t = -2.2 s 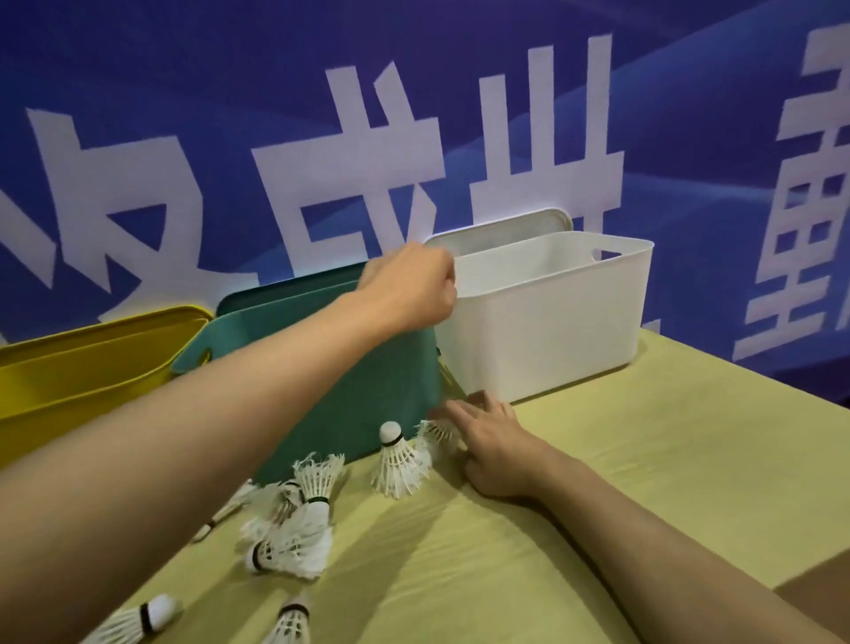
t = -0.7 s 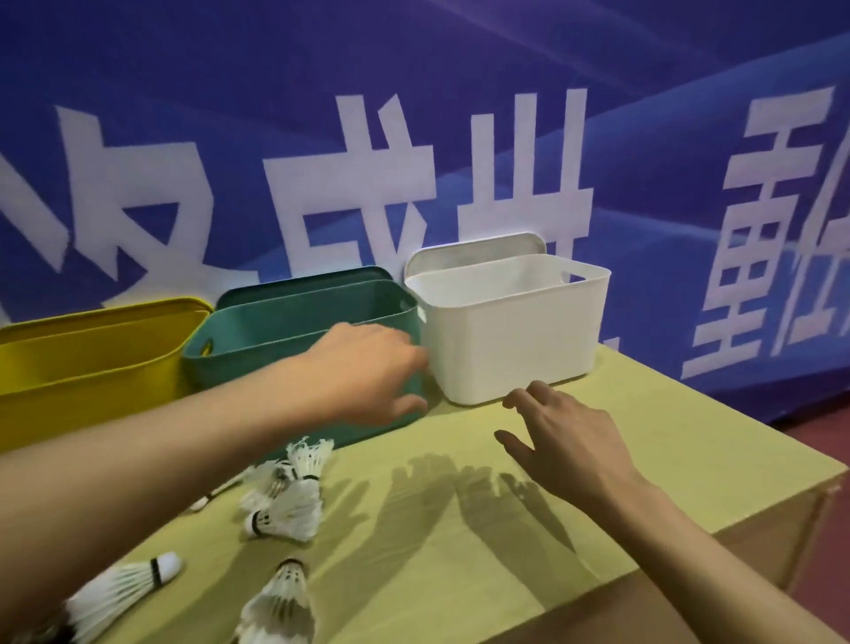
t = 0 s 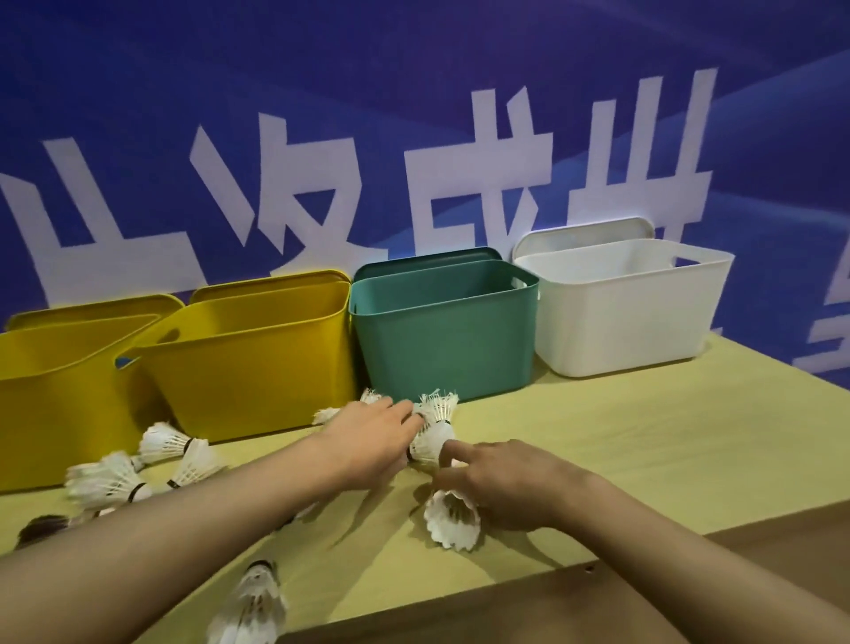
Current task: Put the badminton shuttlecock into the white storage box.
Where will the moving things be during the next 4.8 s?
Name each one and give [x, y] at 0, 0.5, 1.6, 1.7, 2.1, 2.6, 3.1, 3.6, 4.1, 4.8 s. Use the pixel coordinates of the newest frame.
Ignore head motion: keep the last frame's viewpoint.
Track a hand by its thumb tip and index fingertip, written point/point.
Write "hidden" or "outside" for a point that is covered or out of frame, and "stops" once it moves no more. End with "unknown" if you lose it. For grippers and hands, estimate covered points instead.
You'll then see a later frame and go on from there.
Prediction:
white shuttlecock: [453, 518] [591, 219] hidden hidden hidden hidden hidden hidden hidden hidden
white shuttlecock: [430, 444] [487, 390] hidden hidden hidden hidden hidden hidden hidden hidden
frayed white shuttlecock: [437, 408] [437, 408] [437, 408] [437, 408] [432, 411] [540, 326] hidden hidden hidden hidden
frayed white shuttlecock: [420, 426] [420, 426] [420, 426] [420, 426] [388, 429] [428, 425] [534, 308] hidden hidden hidden
white shuttlecock: [319, 485] [319, 485] [319, 485] [319, 485] [319, 485] [319, 485] [319, 485] [319, 485] [319, 485] [342, 485]
left hand: [410, 452]/[417, 415] [475, 388]/[478, 377] [432, 383]/[439, 356] [398, 384]/[403, 365] [398, 415]/[415, 392] [419, 405]/[434, 403] [535, 340]/[546, 291] [596, 271]/[625, 205] [316, 475]/[362, 377] [221, 611]/[289, 552]
right hand: [472, 505]/[430, 476] [603, 239]/[612, 203] [531, 388]/[515, 363] [498, 394]/[469, 371] [452, 439]/[427, 414] [553, 356]/[536, 345] [618, 304]/[606, 303] [652, 355]/[628, 355] [436, 415]/[413, 412] [351, 493]/[339, 459]

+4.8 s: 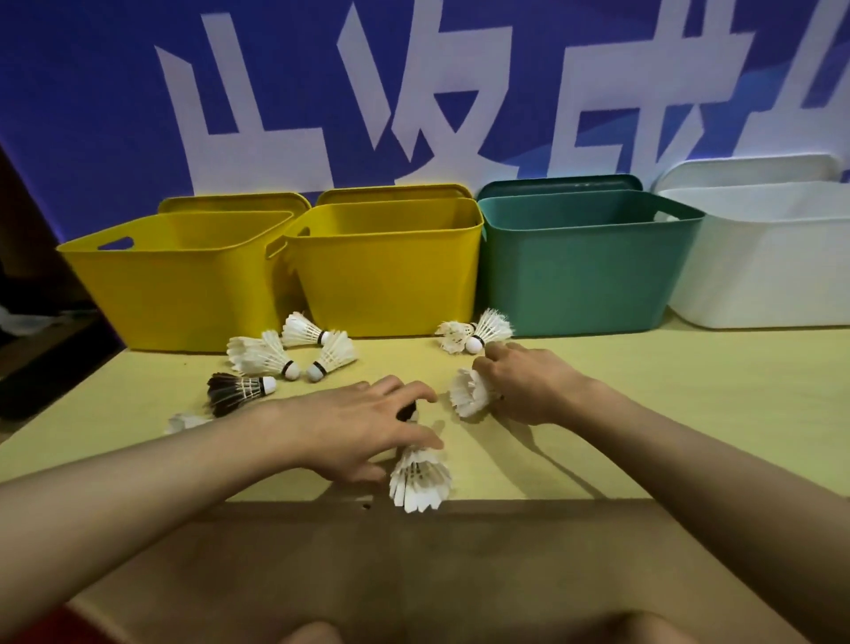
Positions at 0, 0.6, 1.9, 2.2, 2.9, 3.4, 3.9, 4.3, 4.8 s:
white shuttlecock: [471, 392] [681, 354] hidden hidden hidden hidden hidden hidden hidden
white shuttlecock: [420, 478] [567, 369] hidden hidden hidden hidden hidden hidden hidden
black shuttlecock: [406, 412] [406, 412] [406, 412] [406, 412] [430, 358] [505, 302] [700, 229] [824, 158] hidden
frayed white shuttlecock: [489, 331] [489, 331] [489, 331] [489, 331] [548, 312] [605, 294] [848, 186] hidden hidden
left hand: [394, 471]/[452, 435] [560, 378]/[561, 352] [620, 248]/[624, 229] [401, 315]/[414, 290] [421, 368]/[418, 340] [498, 313]/[492, 290] [685, 241]/[679, 216] [789, 190]/[783, 162] [662, 268]/[668, 256]
right hand: [489, 399]/[476, 367] [706, 370]/[695, 334] [727, 285]/[717, 223] [515, 331]/[500, 295] [491, 351]/[487, 329] [608, 316]/[598, 305] outside outside [709, 314]/[703, 287]

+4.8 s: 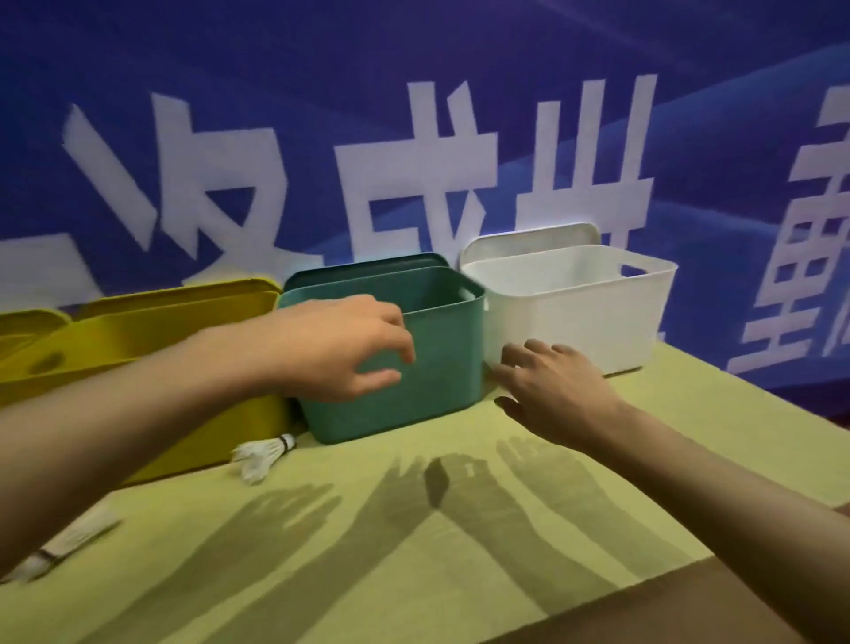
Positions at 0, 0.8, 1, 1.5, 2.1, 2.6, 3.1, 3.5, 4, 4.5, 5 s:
frayed white shuttlecock: [263, 455] [260, 470] [253, 479] [449, 453] [564, 222] hidden hidden hidden hidden hidden hidden
cream-white shuttlecock: [73, 538] [85, 520] [83, 527] [318, 423] [484, 277] [551, 276] hidden hidden hidden hidden hidden
ragged white shuttlecock: outside outside outside outside outside outside outside outside outside [67, 495] [401, 409]
white shuttlecock: outside outside outside outside outside outside outside outside outside outside [311, 438]
left hand: [408, 375]/[422, 357] [66, 531]/[103, 491] [82, 516]/[97, 499] [300, 434]/[309, 424] [478, 285]/[475, 277] [527, 261]/[555, 247] [230, 403]/[254, 402] outside outside outside [269, 481]/[337, 420]
right hand: [489, 401]/[483, 372] [289, 469]/[258, 436] [272, 470]/[252, 446] [471, 459]/[458, 425] [570, 238]/[574, 197] [604, 328]/[595, 316] [337, 399]/[333, 392] [45, 568]/[38, 533] outside [58, 558]/[69, 527] [442, 434]/[426, 415]

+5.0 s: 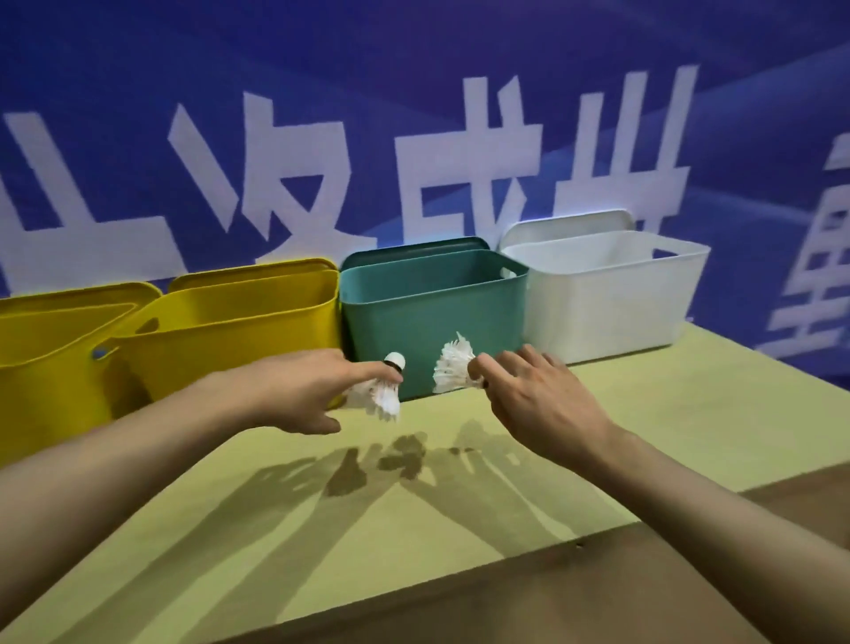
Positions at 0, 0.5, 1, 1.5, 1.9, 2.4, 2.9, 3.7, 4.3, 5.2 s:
ragged white shuttlecock: [457, 365] [589, 324] hidden hidden hidden hidden hidden hidden hidden hidden
white shuttlecock: [381, 388] [490, 370] [497, 305] hidden hidden hidden hidden hidden hidden hidden
black shuttlecock: [41, 537] [41, 537] [41, 537] [41, 537] [41, 537] [41, 537] [58, 526] [270, 411] [500, 266] hidden
white shuttlecock: [136, 436] [136, 436] [136, 436] [136, 436] [136, 436] [136, 436] [134, 443] [343, 347] [580, 259] hidden
left hand: [347, 421]/[405, 372] [486, 362]/[510, 344] [500, 285]/[523, 278] [553, 257]/[582, 244] [288, 414]/[314, 393] outside [43, 562]/[62, 537] [284, 445]/[301, 410] [521, 289]/[524, 273] [385, 364]/[371, 366]
right hand: [494, 385]/[480, 370] [608, 341]/[600, 315] [580, 282]/[580, 263] [604, 324]/[595, 321] [388, 405]/[376, 397] [147, 473]/[148, 440] [137, 470]/[147, 456] [367, 393]/[356, 370] [590, 260]/[574, 247] [451, 375]/[431, 358]

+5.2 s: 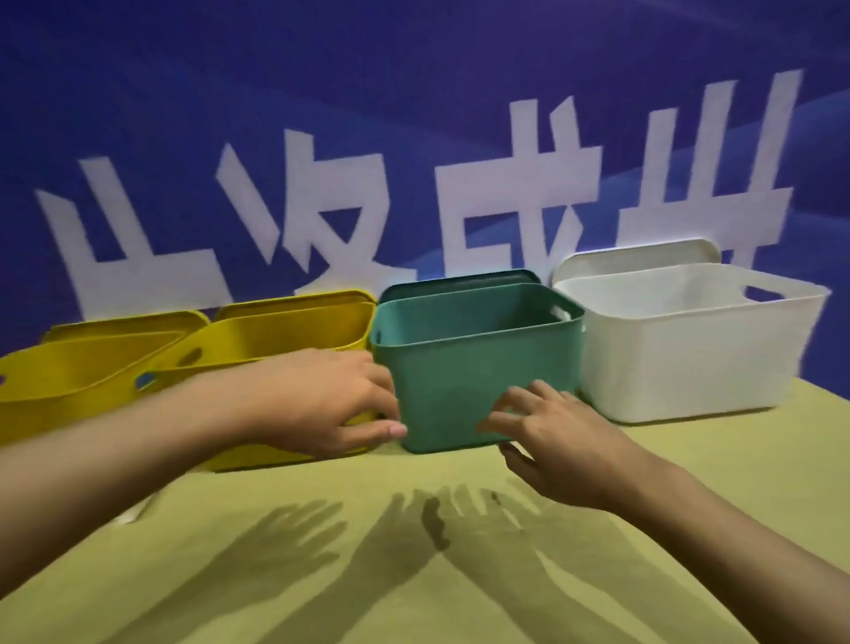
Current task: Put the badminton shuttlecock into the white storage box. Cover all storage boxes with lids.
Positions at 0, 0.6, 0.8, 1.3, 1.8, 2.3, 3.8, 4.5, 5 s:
cream-white shuttlecock: [100, 506] [100, 506] [105, 499] [88, 513] [338, 472] [637, 247] hidden hidden hidden
left hand: [411, 431]/[400, 423] outside outside/[50, 537] outside/[50, 555] [247, 577]/[283, 512] [434, 550]/[468, 485] [520, 25]/[546, 62] [627, 97]/[614, 110] [605, 170]/[582, 173]
right hand: [493, 440]/[471, 415] [151, 511]/[158, 501] [152, 518]/[147, 522] [111, 535]/[102, 535] [356, 515]/[348, 494] [653, 273]/[629, 258] [688, 182]/[675, 189] [712, 188]/[693, 181] [691, 241]/[660, 238]

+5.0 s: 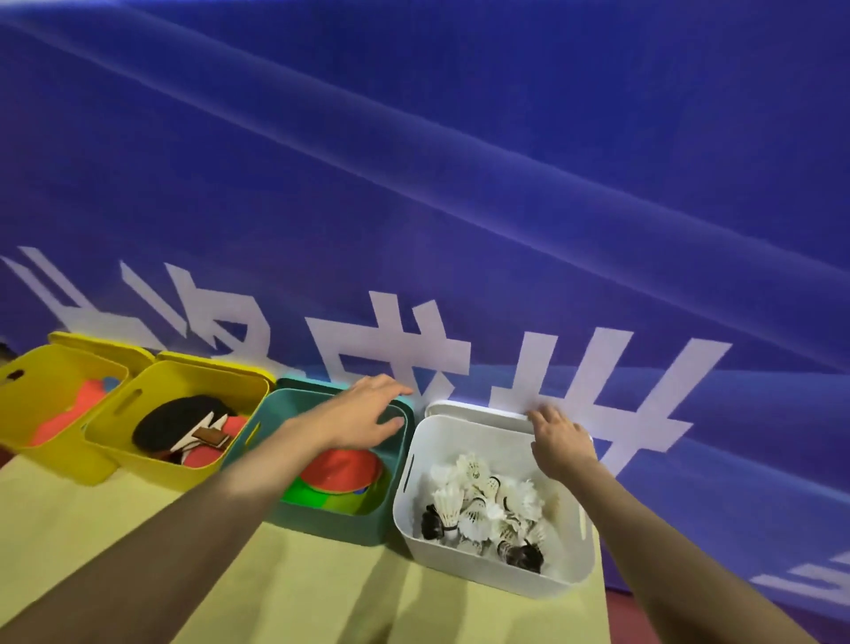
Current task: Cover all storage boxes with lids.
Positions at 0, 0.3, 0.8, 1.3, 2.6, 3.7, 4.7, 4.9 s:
white storage box lid: [498, 417] [503, 425] [503, 441] [493, 498] [509, 497] stops
left hand: [404, 419]/[410, 388] [409, 433]/[420, 403] [426, 454]/[444, 386] [404, 566]/[433, 501] [436, 552]/[447, 473] [442, 545]/[440, 463] [437, 553]/[448, 464] [436, 550]/[452, 470]
right hand: [543, 439]/[532, 411] [551, 437]/[534, 423] [550, 459]/[542, 446] [529, 579]/[515, 537] [601, 611]/[606, 570] [600, 533]/[605, 537] [590, 450]/[587, 451] [592, 452]/[589, 459]

